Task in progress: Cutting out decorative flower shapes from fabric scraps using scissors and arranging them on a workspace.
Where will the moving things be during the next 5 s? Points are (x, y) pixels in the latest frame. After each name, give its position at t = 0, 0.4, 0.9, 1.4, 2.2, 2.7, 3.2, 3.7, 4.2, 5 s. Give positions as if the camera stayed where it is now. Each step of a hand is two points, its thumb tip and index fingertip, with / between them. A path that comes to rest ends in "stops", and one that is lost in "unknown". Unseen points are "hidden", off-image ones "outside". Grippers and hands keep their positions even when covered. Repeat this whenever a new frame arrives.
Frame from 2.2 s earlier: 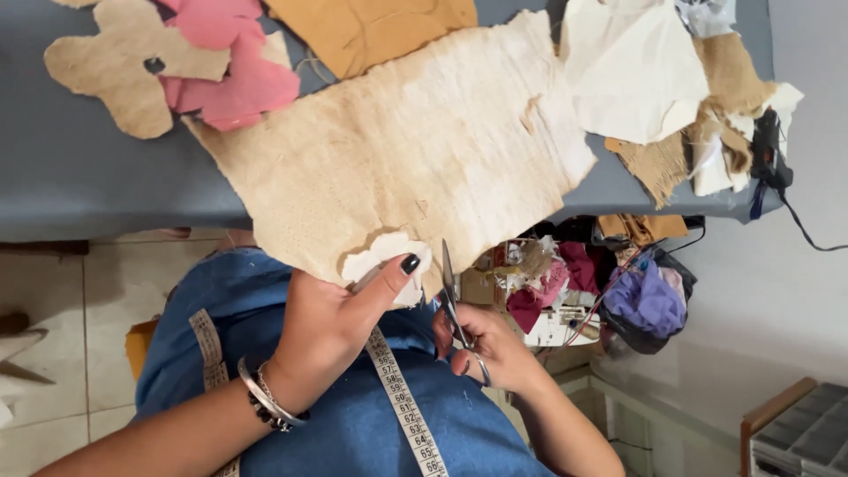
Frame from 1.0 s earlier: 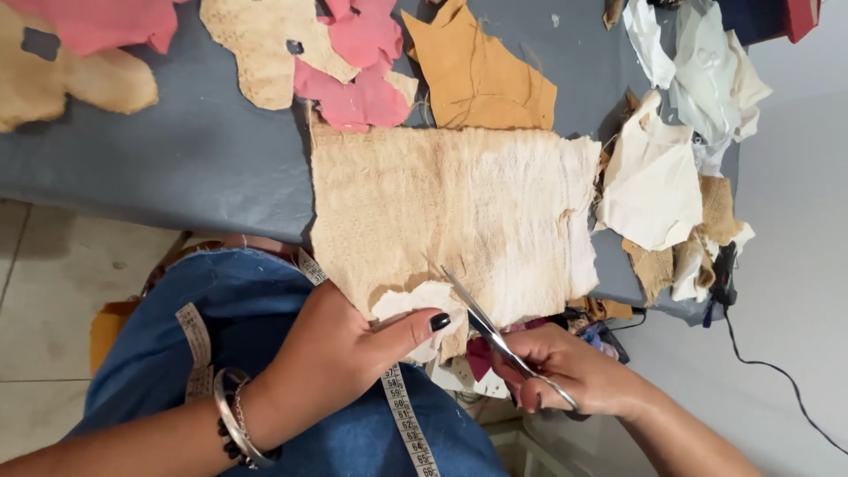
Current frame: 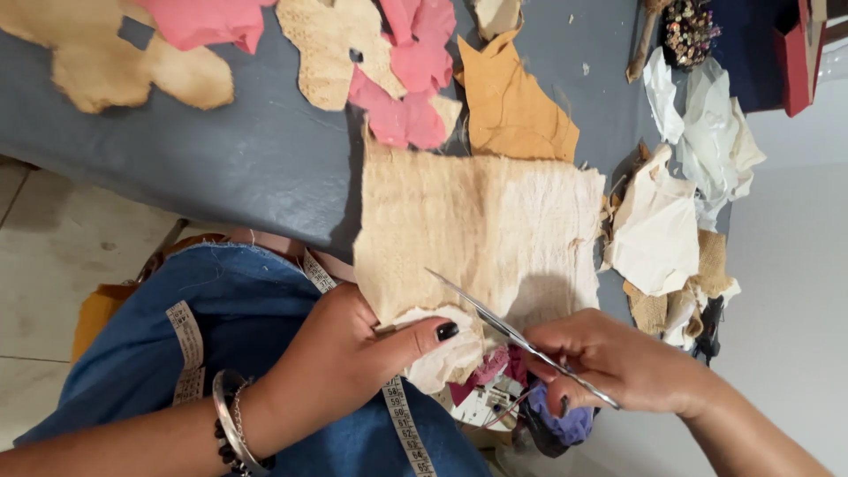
metal scissors: (517, 338) (519, 318) (500, 302) (488, 287) (521, 215) (562, 175) (593, 104) (833, 43) (781, 1) (796, 23)
large beige fabric sheet: (477, 238) (477, 232) (482, 223) (464, 221) (492, 237) (530, 225) (580, 206) (767, 262) stops
white flower template with beige backing: (437, 347) (418, 333) (413, 327) (401, 327) (400, 376) (425, 422) (403, 385) (671, 137) outside (655, 28)
orange fabric scrap: (517, 109) (517, 109) (517, 109) (517, 109) (517, 109) (517, 109) (584, 78) (727, 127) stops
left hand: (446, 325)/(431, 343) (423, 307)/(407, 333) (416, 300)/(381, 335) (409, 297)/(332, 329) (411, 360)/(434, 363) (441, 400)/(444, 421) (414, 365)/(415, 384) (684, 117)/(632, 146) outside (679, 35)/outside
right hand: (555, 390)/(556, 386) (529, 370)/(570, 347) (533, 356)/(553, 327) (522, 333)/(541, 308) (518, 260)/(529, 201) (563, 216)/(588, 167) (608, 166)/(606, 133) outside/(720, 50) (653, 14)/(661, 4) (694, 15)/(698, 3)

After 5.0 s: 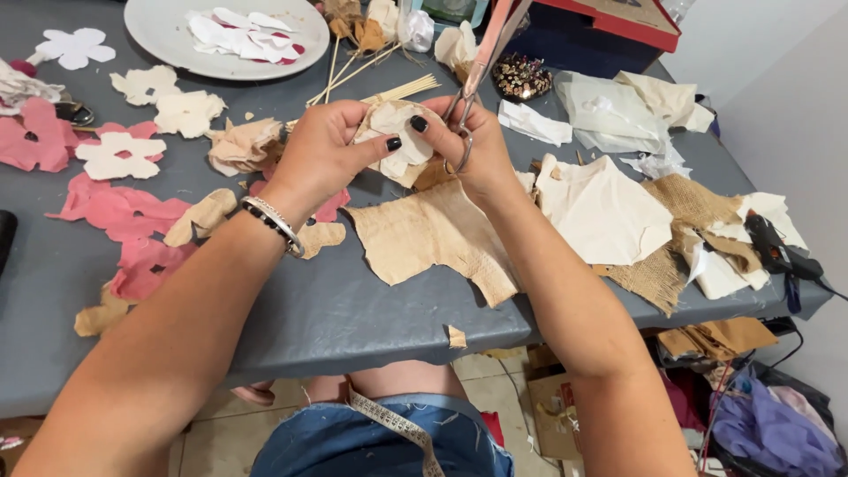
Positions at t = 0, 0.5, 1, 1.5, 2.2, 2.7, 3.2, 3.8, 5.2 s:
metal scissors: (474, 80) (478, 80) (472, 87) (482, 80) (450, 83) (469, 72) (465, 75) (475, 82) (393, 114)
white flower template with beige backing: (398, 139) (395, 142) (398, 151) (394, 130) (386, 118) (392, 124) (390, 119) (392, 124) (331, 35)
left hand: (398, 139)/(397, 117) (387, 117)/(390, 110) (392, 128)/(384, 126) (388, 133)/(393, 124) (397, 116)/(389, 110) (407, 137)/(395, 115) (398, 131)/(383, 127) (391, 128)/(385, 93) (357, 81)/(349, 40)
right hand: (412, 119)/(421, 108) (415, 121)/(419, 105) (414, 131)/(414, 116) (425, 122)/(425, 102) (413, 128)/(426, 114) (422, 118)/(432, 111) (425, 104)/(425, 89) (416, 126)/(424, 118) (383, 158)/(379, 168)

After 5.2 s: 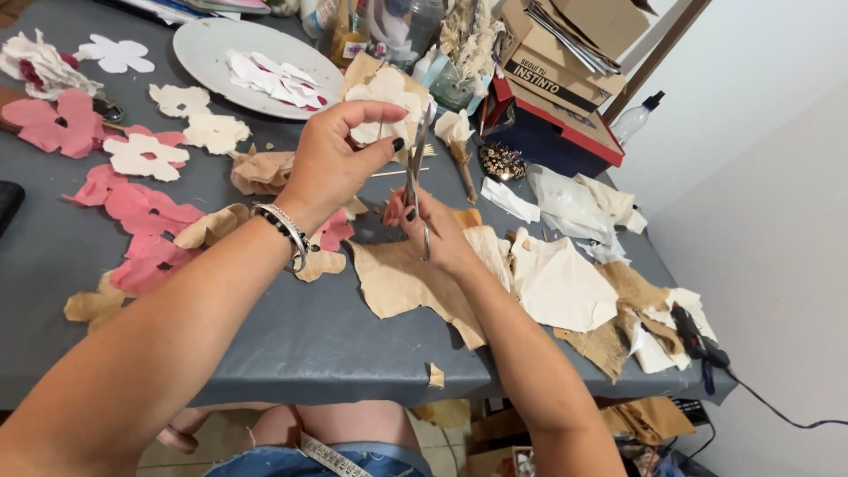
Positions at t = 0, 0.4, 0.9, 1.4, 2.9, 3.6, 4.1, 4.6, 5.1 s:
metal scissors: (416, 172) (410, 172) (407, 172) (404, 176) (436, 163) (437, 169) (464, 146) (486, 428) (394, 467)
white flower template with beige backing: (386, 103) (377, 101) (374, 90) (374, 87) (431, 120) (429, 121) (406, 108) (393, 399) (353, 420)
left hand: (398, 141)/(398, 110) (393, 140)/(395, 111) (379, 136)/(385, 124) (375, 134)/(383, 116) (454, 213)/(447, 126) (448, 202)/(443, 121) (423, 155)/(419, 111) (405, 456)/(402, 449) (365, 445)/(354, 457)
right hand: (404, 205)/(391, 214) (392, 200)/(391, 213) (393, 207)/(397, 221) (390, 210)/(398, 227) (422, 193)/(413, 212) (418, 190)/(415, 225) (439, 174)/(430, 201) (466, 458)/outside outside

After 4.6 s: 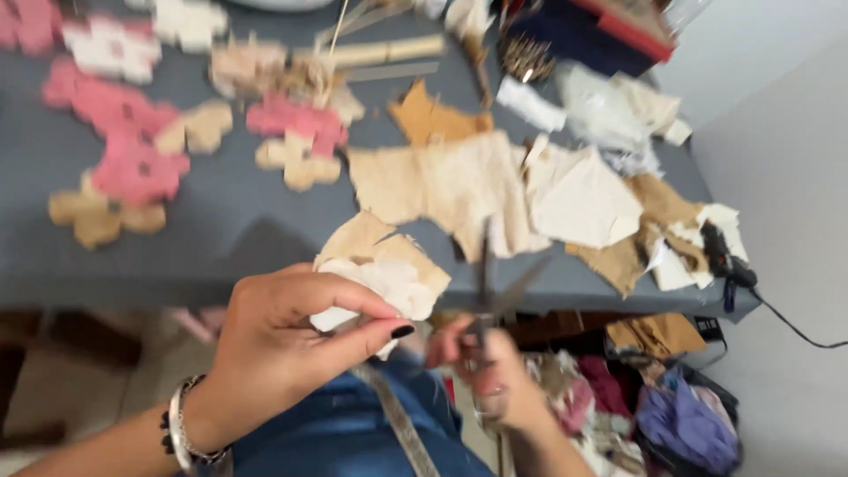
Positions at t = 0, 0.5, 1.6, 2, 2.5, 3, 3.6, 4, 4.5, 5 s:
metal scissors: (485, 315) (393, 345) (399, 360) (402, 361) (401, 358) (403, 342) (437, 303) (463, 279) stops
white flower template with beige backing: (382, 276) (351, 301) (341, 291) (344, 289) (352, 294) (368, 298) (395, 257) (419, 229) (416, 224) (408, 223)
left hand: (394, 328)/(389, 320) (362, 323)/(351, 332) (340, 325)/(333, 331) (330, 332)/(325, 334) (350, 333)/(339, 337) (371, 336)/(377, 330) (388, 299)/(399, 289) (405, 264)/(419, 258) (397, 251)/(405, 256) (382, 249)/(393, 253)
right hand: (463, 340)/(452, 358) (387, 398)/(385, 388) (380, 399)/(401, 394) (382, 406)/(410, 398) (393, 403)/(404, 400) (401, 390)/(408, 388) (427, 347)/(436, 363) (451, 329)/(472, 336) (450, 328)/(467, 338) (450, 329)/(467, 342)

